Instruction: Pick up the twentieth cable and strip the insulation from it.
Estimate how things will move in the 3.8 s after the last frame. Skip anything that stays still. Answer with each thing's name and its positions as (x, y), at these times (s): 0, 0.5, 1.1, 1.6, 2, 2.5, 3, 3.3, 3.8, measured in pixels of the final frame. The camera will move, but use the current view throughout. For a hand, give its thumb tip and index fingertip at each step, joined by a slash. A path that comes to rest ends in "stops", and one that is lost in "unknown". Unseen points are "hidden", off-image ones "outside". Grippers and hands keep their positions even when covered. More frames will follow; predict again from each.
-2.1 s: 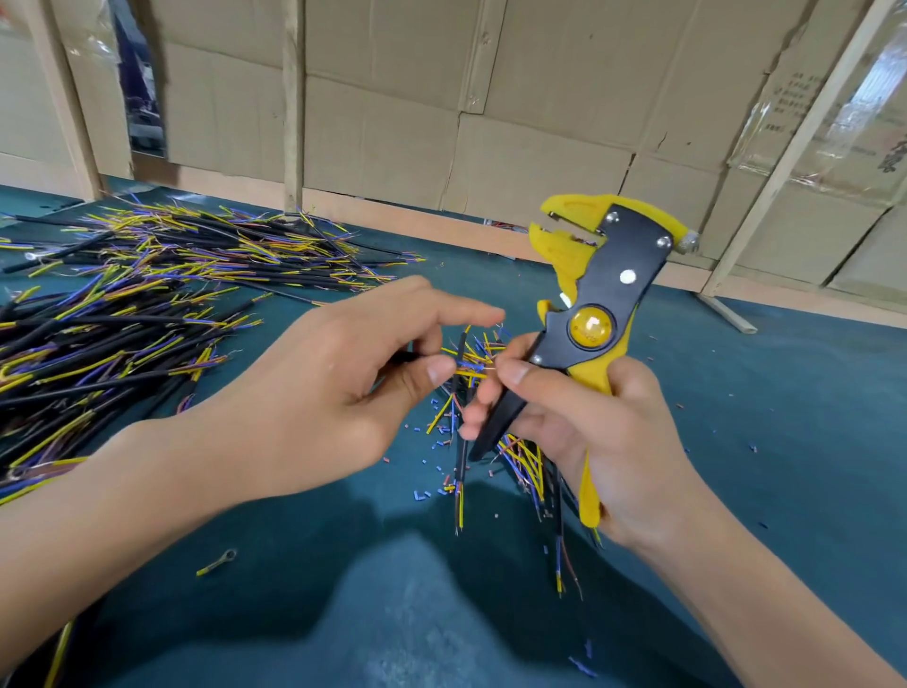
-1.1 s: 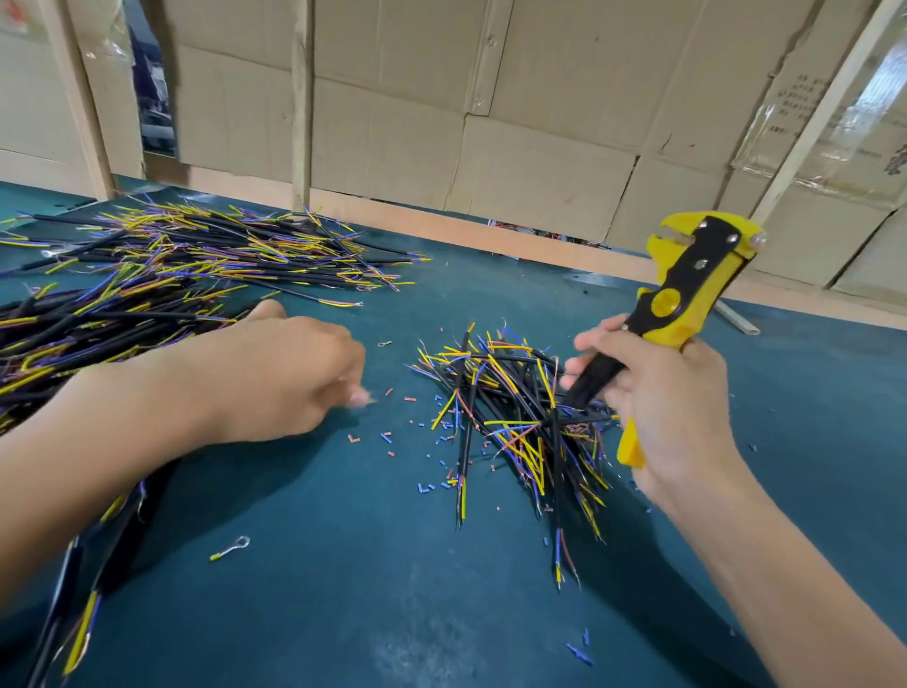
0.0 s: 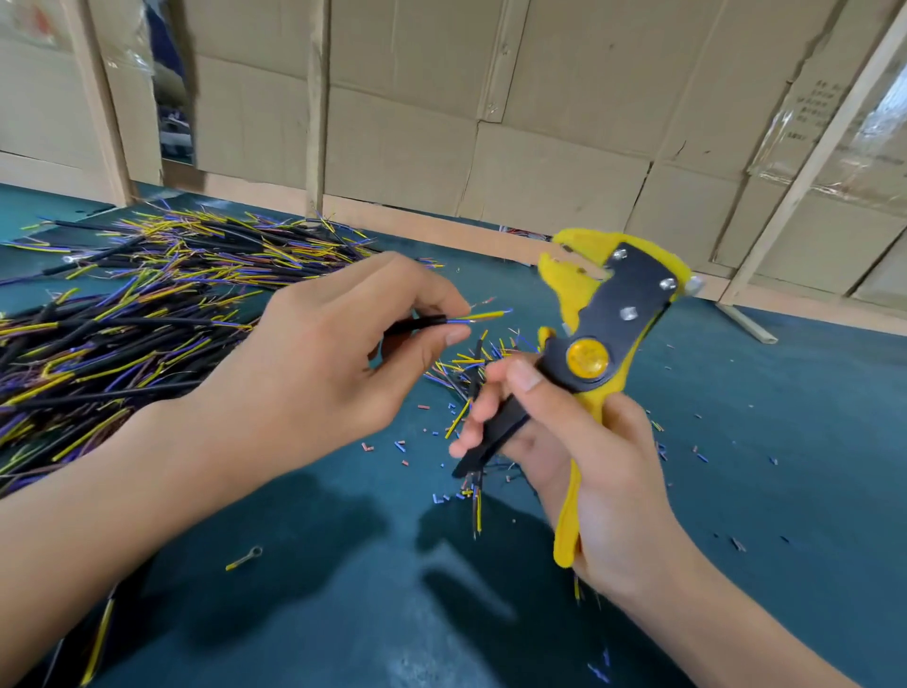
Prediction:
yellow and black wire stripper: (587, 357) (624, 340) (686, 318) (598, 337) (577, 352) (654, 322) (627, 333) (603, 343) (600, 337)
black three-wire cable with ring terminal: (390, 332) (414, 373) (476, 384) (441, 282) (436, 277) (491, 381) (481, 423) (450, 396) (433, 393)
left hand: (451, 321)/(444, 308) (478, 371)/(479, 367) (459, 414)/(446, 427) (462, 316)/(478, 334) (466, 325)/(485, 322) (453, 445)/(533, 406) (533, 409)/(525, 329) (501, 355)/(516, 340) (484, 338)/(496, 304)
right hand: (504, 380)/(480, 402) (528, 369)/(524, 362) (586, 330)/(598, 345) (510, 382)/(503, 372) (483, 413)/(484, 390) (545, 361)/(555, 352) (520, 367)/(534, 383) (511, 384)/(519, 388) (528, 367)/(503, 383)

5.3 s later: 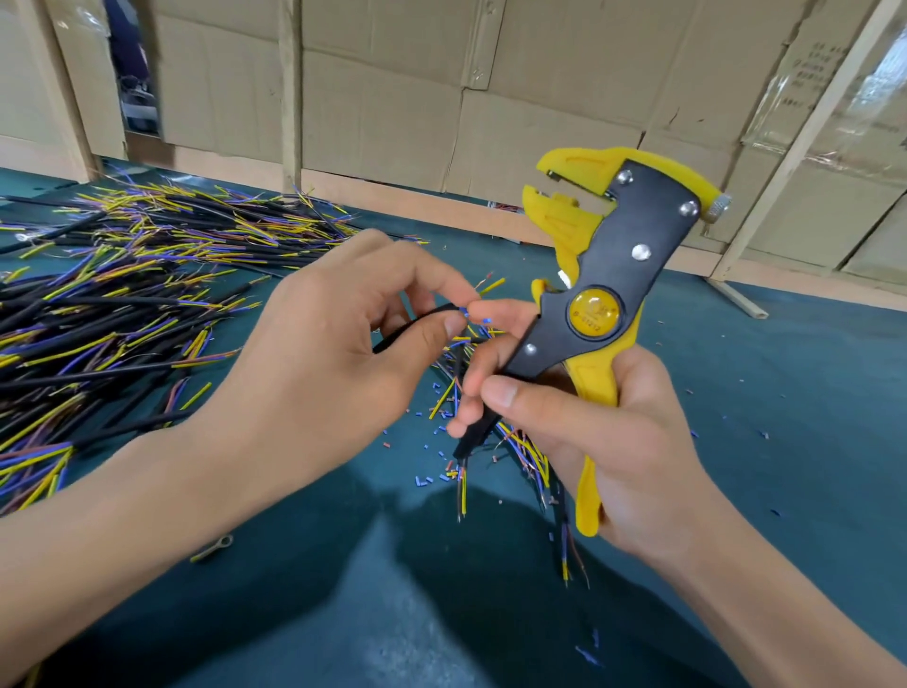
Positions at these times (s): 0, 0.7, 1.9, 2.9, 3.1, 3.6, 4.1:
yellow and black wire stripper: (594, 314) (579, 341) (560, 355) (569, 350) (567, 351) (569, 354) (560, 348)
black three-wire cable with ring terminal: (385, 343) (341, 263) (348, 274) (365, 276) (376, 276) (374, 275) (348, 286)
left hand: (466, 320)/(482, 303) (398, 230)/(443, 200) (398, 252)/(448, 230) (426, 247)/(460, 217) (431, 247)/(462, 217) (431, 250)/(470, 219) (438, 290)/(453, 272)
right hand: (490, 384)/(472, 325) (488, 403)/(451, 366) (477, 417)/(445, 390) (477, 420)/(479, 430) (474, 422)/(477, 433) (461, 408)/(501, 456) (469, 419)/(533, 452)

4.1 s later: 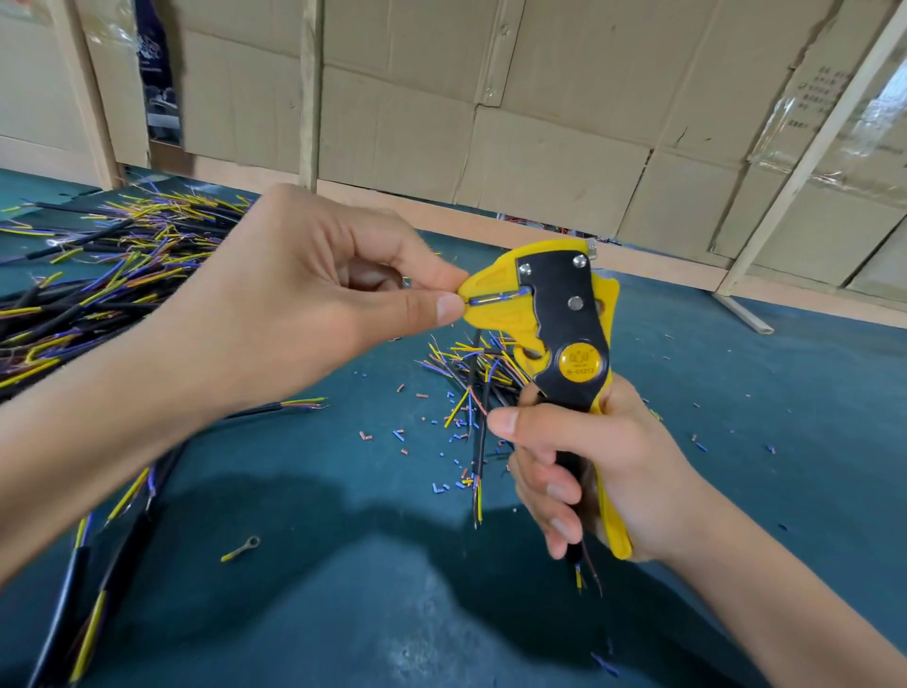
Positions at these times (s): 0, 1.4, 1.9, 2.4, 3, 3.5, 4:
yellow and black wire stripper: (580, 363) (577, 364) (570, 366) (577, 354) (603, 331) (572, 362) (555, 384)
black three-wire cable with ring terminal: (383, 301) hidden hidden (329, 268) (373, 309) (350, 347) (346, 349)
right hand: (492, 428)/(552, 462) (516, 451)/(575, 467) (512, 443)/(590, 472) (537, 379)/(590, 415) (517, 385)/(517, 397) (490, 420)/(485, 442) (476, 445)/(453, 448)

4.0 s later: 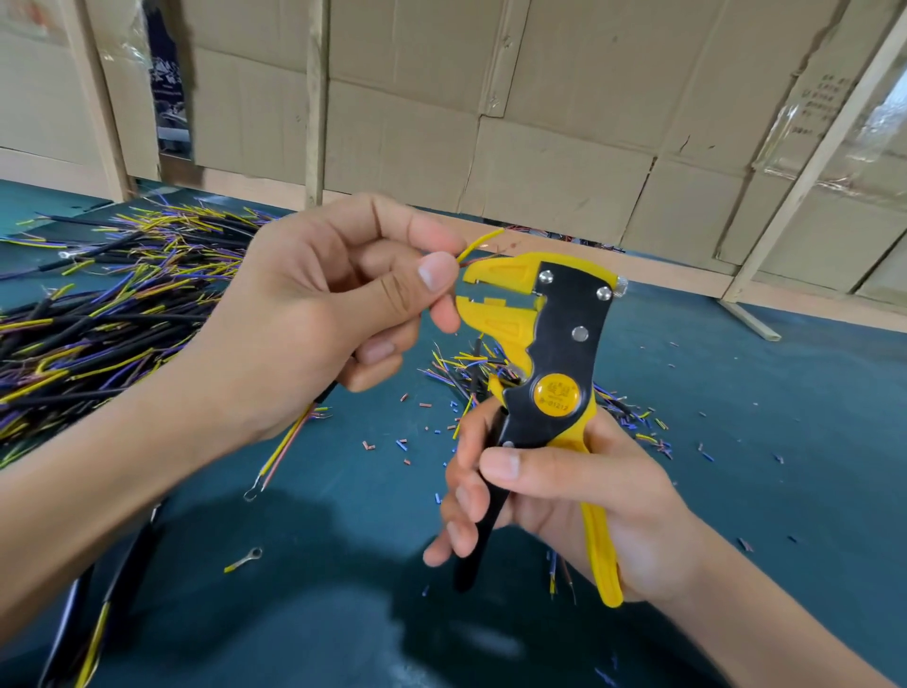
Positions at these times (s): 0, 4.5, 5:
yellow and black wire stripper: (556, 396) (568, 376) (552, 400)
right hand: (477, 457)/(454, 460) (464, 451)/(533, 489) (446, 454)/(493, 500)

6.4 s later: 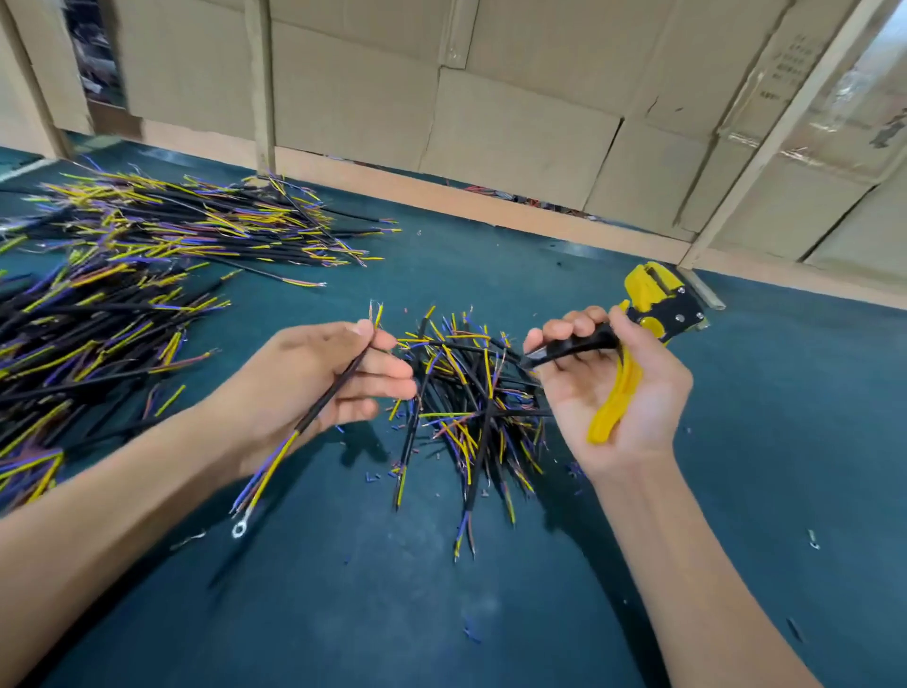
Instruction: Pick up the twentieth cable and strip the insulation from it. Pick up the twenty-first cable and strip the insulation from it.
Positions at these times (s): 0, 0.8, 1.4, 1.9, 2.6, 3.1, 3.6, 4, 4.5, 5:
yellow and black wire stripper: (645, 331) (604, 371) (596, 378) (588, 377) (601, 339) (465, 360) (479, 360) (468, 363) (483, 356) (556, 347)
black three-wire cable with ring terminal: (323, 401) (356, 441) (243, 498) stops
short black three-wire cable: (112, 462) (112, 462) (112, 462) (179, 335) (297, 462) (261, 478) (246, 465) (244, 406) (261, 418) (325, 449)
left hand: (372, 321)/(396, 347) (355, 342)/(343, 367) (326, 355)/(301, 350) (208, 286)/(242, 289) (353, 327)/(360, 268) (334, 319)/(326, 274) (384, 371)/(398, 343) (366, 343)/(389, 311) (386, 384)/(406, 365) (375, 396)/(404, 406)
right hand: (598, 310)/(588, 323) (587, 346)/(585, 358) (577, 352)/(576, 362) (572, 349)/(570, 369) (539, 322)/(551, 329) (376, 434)/(395, 409) (382, 429)/(402, 398) (378, 427)/(399, 403) (382, 413)/(409, 387) (441, 373)/(457, 365)

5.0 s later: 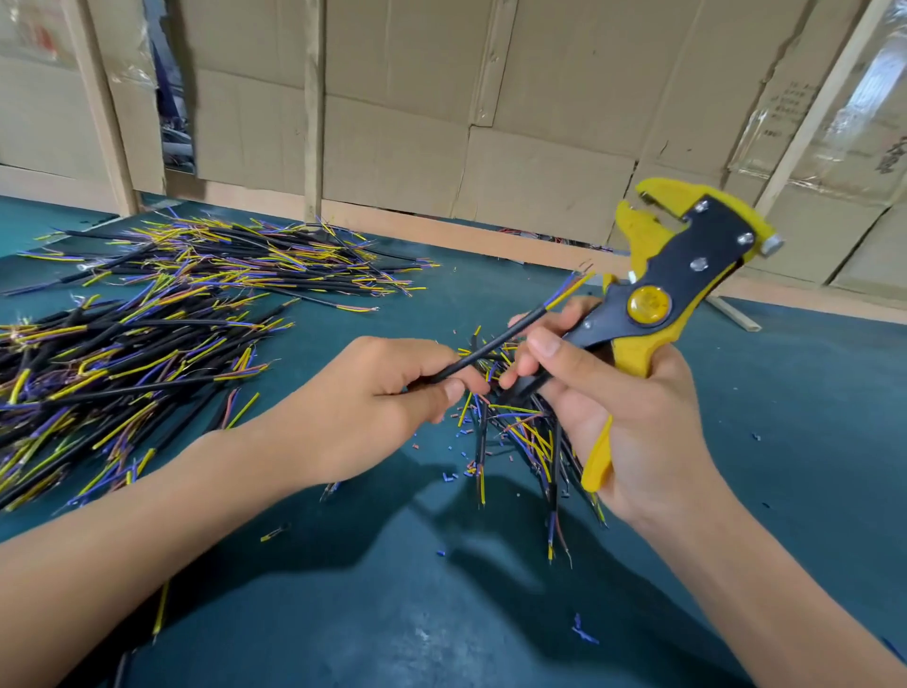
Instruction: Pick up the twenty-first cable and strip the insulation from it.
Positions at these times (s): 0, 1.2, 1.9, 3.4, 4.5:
yellow and black wire stripper: (649, 305) (606, 326) (595, 326) (552, 379) (560, 353)
short black three-wire cable: (482, 353) (424, 362) (403, 330) (378, 322) (374, 329)
left hand: (454, 385)/(484, 393) (469, 340)/(498, 329) (423, 303)/(440, 293) (428, 277)/(448, 256) (414, 297)/(441, 296)
right hand: (531, 344)/(547, 335) (521, 347)/(519, 357) (509, 356)/(513, 372) (471, 430)/(478, 448) (492, 420)/(536, 455)

